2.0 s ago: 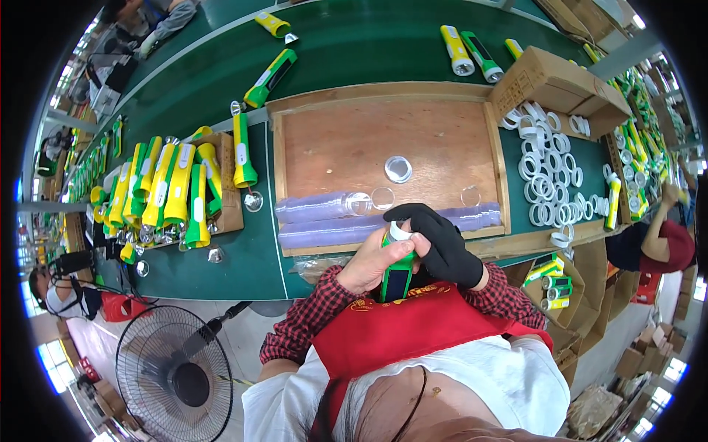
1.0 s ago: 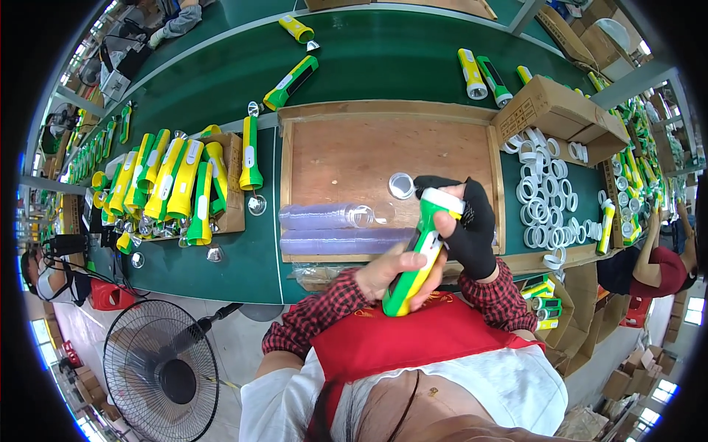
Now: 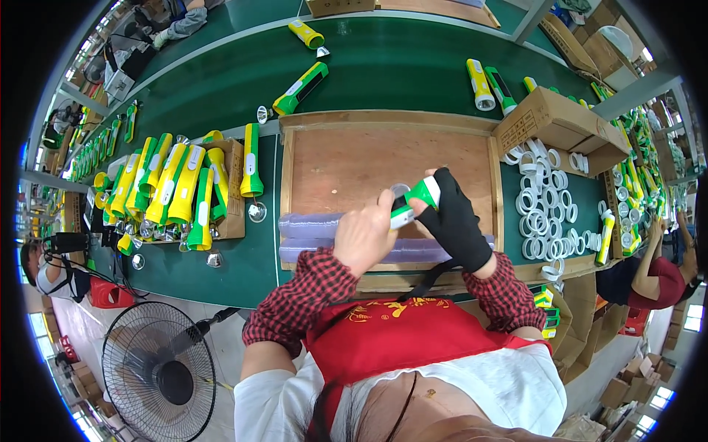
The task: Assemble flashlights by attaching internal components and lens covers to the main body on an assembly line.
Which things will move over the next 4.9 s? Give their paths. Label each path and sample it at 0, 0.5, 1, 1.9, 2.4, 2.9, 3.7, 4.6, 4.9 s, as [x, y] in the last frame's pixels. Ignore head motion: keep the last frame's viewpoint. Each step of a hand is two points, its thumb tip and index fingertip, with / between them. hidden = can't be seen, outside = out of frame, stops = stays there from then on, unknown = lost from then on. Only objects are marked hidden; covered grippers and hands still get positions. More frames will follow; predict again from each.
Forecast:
green and yellow flashlight: [405, 207] [416, 229] [422, 244] [410, 213] [415, 220] [411, 195] [406, 231] [397, 214] [404, 238]
white plastic ring: [433, 190] [445, 202] [458, 217] [446, 186] [452, 193] [443, 169] [448, 194] [427, 186] [434, 207]
left hand: [394, 221]/[386, 201] [418, 254]/[410, 223] [425, 275]/[421, 252] [399, 239]/[393, 209] [410, 240]/[402, 215] [392, 217]/[389, 194] [414, 263]/[414, 241] [398, 238]/[392, 206] [410, 271]/[416, 240]
right hand: [415, 203]/[430, 177] [421, 219]/[425, 192] [433, 229]/[436, 209] [421, 200]/[426, 176] [451, 186]/[437, 190] [442, 156]/[426, 165] [457, 205]/[420, 175] [433, 159]/[409, 176] [430, 207]/[415, 204]

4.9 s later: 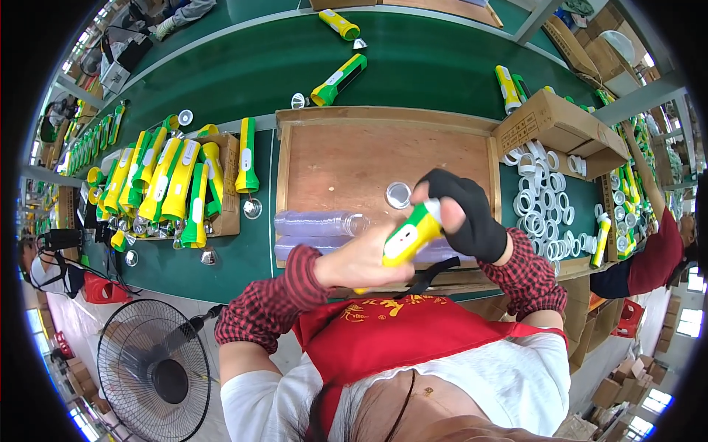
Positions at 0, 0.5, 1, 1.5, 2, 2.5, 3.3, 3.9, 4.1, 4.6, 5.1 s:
green and yellow flashlight: [405, 240] [387, 209] [444, 60] [457, 63] [494, 94] stops
green and yellow flashlight: [340, 80] [340, 80] [340, 80] [353, 63] [387, 242] [384, 280] [392, 281] [390, 290] [386, 289] [388, 288] [411, 268]
white plastic ring: [436, 210] [427, 164] [466, 71] [478, 85] [498, 112] stops
white plastic ring: hidden hidden hidden hidden hidden hidden hidden [479, 220] [392, 256] [399, 262] [440, 225]
clear round lens: hidden hidden hidden hidden hidden [397, 194] [390, 247] [393, 261] hidden hidden hidden
left hand: [409, 273]/[415, 241] [404, 237]/[405, 219] [336, 90]/[337, 96] [337, 58]/[330, 63] [398, 202]/[400, 199] [391, 237]/[397, 234] [399, 247]/[402, 241] [403, 270]/[408, 258] [397, 268]/[402, 256] [378, 229]/[411, 242] [412, 288]/[429, 284]
right hand: [433, 210]/[418, 206] [437, 154]/[407, 165] [457, 74]/[467, 67] [442, 81]/[446, 75] [417, 179]/[412, 180] [401, 192]/[408, 179] [479, 222]/[490, 213] [477, 234]/[481, 207] [404, 267]/[396, 256] [390, 280]/[396, 255] [435, 254]/[442, 216]

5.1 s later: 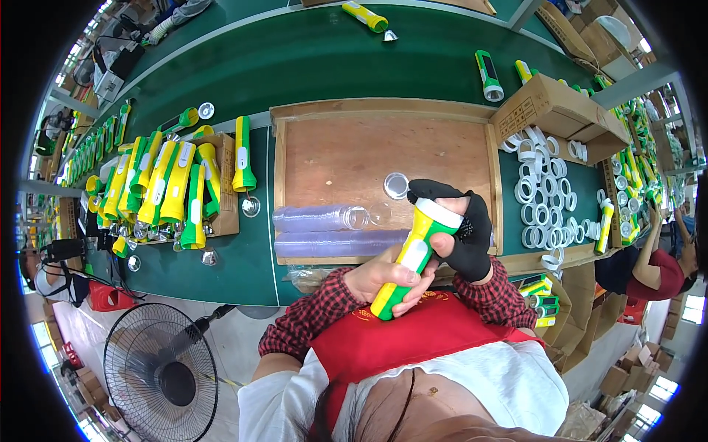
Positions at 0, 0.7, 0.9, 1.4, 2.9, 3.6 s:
green and yellow flashlight: [412, 257] [410, 250] [408, 216] [400, 203] [484, 74] [484, 74]
green and yellow flashlight: [365, 17] [365, 17] [365, 17] [365, 17] [425, 80] [382, 272]
white plastic ring: [439, 212] [442, 200] [433, 172] [434, 158] [490, 93] [490, 93]
left hand: [413, 278]/[431, 273] [433, 254]/[429, 256] [434, 228]/[422, 219] [400, 201]/[420, 221] [430, 112]/[417, 80] [389, 227]/[390, 223]
right hand: [435, 242]/[441, 203] [444, 210]/[423, 192] [437, 171]/[422, 169] [433, 133]/[408, 153] [453, 82]/[443, 81] [401, 195]/[407, 172]

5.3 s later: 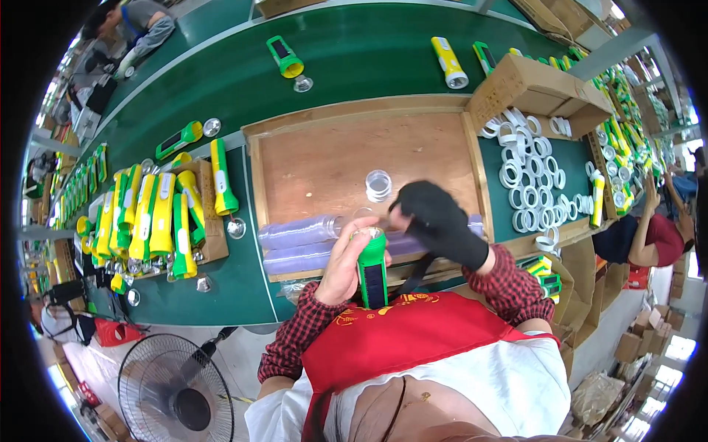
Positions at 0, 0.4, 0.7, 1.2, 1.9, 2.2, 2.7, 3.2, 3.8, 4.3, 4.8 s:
green and yellow flashlight: [373, 269] [386, 278] [383, 281] [376, 286] [387, 226] [388, 210] [402, 39] [437, 62] stops
green and yellow flashlight: [284, 56] [284, 56] [284, 56] [284, 56] [284, 56] [284, 56] [284, 56] [325, 61] [370, 254] [370, 278] [384, 275]
white plastic ring: hidden hidden [507, 172] [376, 249] [415, 199] [412, 176] [423, 53] [444, 80] stops
clear round lens: [371, 231] [380, 245] [382, 248] hidden hidden hidden hidden hidden hidden hidden hidden
clear round lens: hidden hidden hidden hidden hidden hidden hidden hidden hidden [379, 181] [382, 237]
left hand: [365, 231]/[379, 222] [393, 246]/[393, 235] [393, 254]/[398, 242] [382, 256]/[397, 239] [393, 250]/[386, 225] [394, 236]/[391, 207] [304, 70]/[303, 49] [348, 80]/[351, 56] [383, 201]/[393, 191] [376, 233]/[381, 228] [386, 238]/[387, 232]
right hand: [402, 216]/[403, 207] [478, 184]/[488, 178] [505, 170]/[512, 155] [390, 257]/[384, 251] [414, 216]/[419, 195] [422, 169]/[401, 173] [411, 58]/[427, 44] [393, 70]/[394, 77] [398, 216]/[389, 204] [386, 177]/[389, 165] [415, 237]/[414, 224]

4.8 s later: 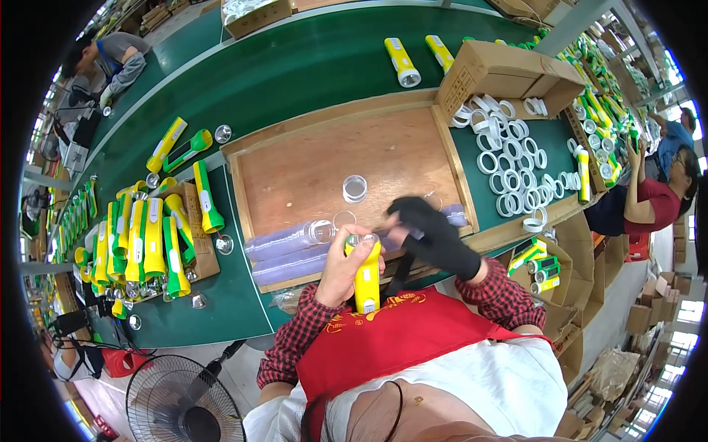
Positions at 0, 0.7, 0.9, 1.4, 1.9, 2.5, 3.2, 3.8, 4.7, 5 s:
green and yellow flashlight: [365, 274] [362, 286] [359, 289] [370, 241] [368, 236] [364, 221] [361, 228] [350, 212] [367, 54] [384, 62]
green and yellow flashlight: [187, 150] [187, 150] [187, 150] [187, 150] [187, 150] [187, 150] [187, 150] [187, 150] [218, 124] [272, 118]
white plastic ring: hidden [361, 244] [358, 255] [384, 205] [388, 198] [393, 196] [379, 187] [364, 165] [386, 96] [392, 79]
left hand: [367, 239]/[368, 233] [373, 254]/[375, 244] [363, 259]/[378, 247] [394, 266]/[369, 237] [387, 258]/[373, 233] [367, 242]/[348, 216] [372, 248]/[367, 227] [369, 242]/[362, 220] [241, 128]/[234, 106] [310, 128]/[282, 108]
right hand: [396, 235]/[393, 222] [375, 252]/[359, 237] [368, 263]/[359, 254] [374, 223]/[374, 203] [377, 216]/[380, 192] [367, 208]/[375, 189] [377, 174]/[367, 189] [365, 149]/[339, 161] [348, 89]/[354, 76] [316, 99]/[315, 106]

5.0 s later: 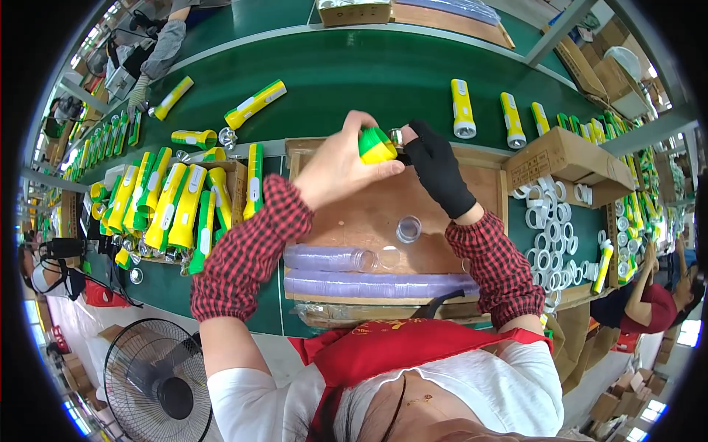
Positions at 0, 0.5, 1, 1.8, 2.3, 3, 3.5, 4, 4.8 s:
green and yellow flashlight: [374, 148] [401, 315] [398, 324] [419, 323] [412, 332] [399, 341] [423, 334] [421, 317] [405, 117]
white plastic ring: hidden hidden hidden hidden [533, 241] [408, 308] [447, 272] [454, 272] [459, 110]
clear round lens: hidden hidden [413, 215] [411, 280] [407, 288] hidden hidden hidden hidden
left hand: [396, 163]/[371, 129] [411, 265]/[414, 258] [402, 273]/[407, 265] [412, 280]/[418, 272] [414, 292]/[417, 283] [389, 282]/[417, 286] [423, 333]/[427, 315] [425, 323]/[425, 301] [320, 104]/[305, 107]
right hand: [406, 131]/[401, 136] [427, 240]/[419, 231] [420, 216]/[424, 209] [422, 296]/[423, 286] [524, 250]/[531, 242] [397, 325]/[403, 304] [438, 293]/[447, 265] [430, 284]/[431, 251] [444, 104]/[448, 102]

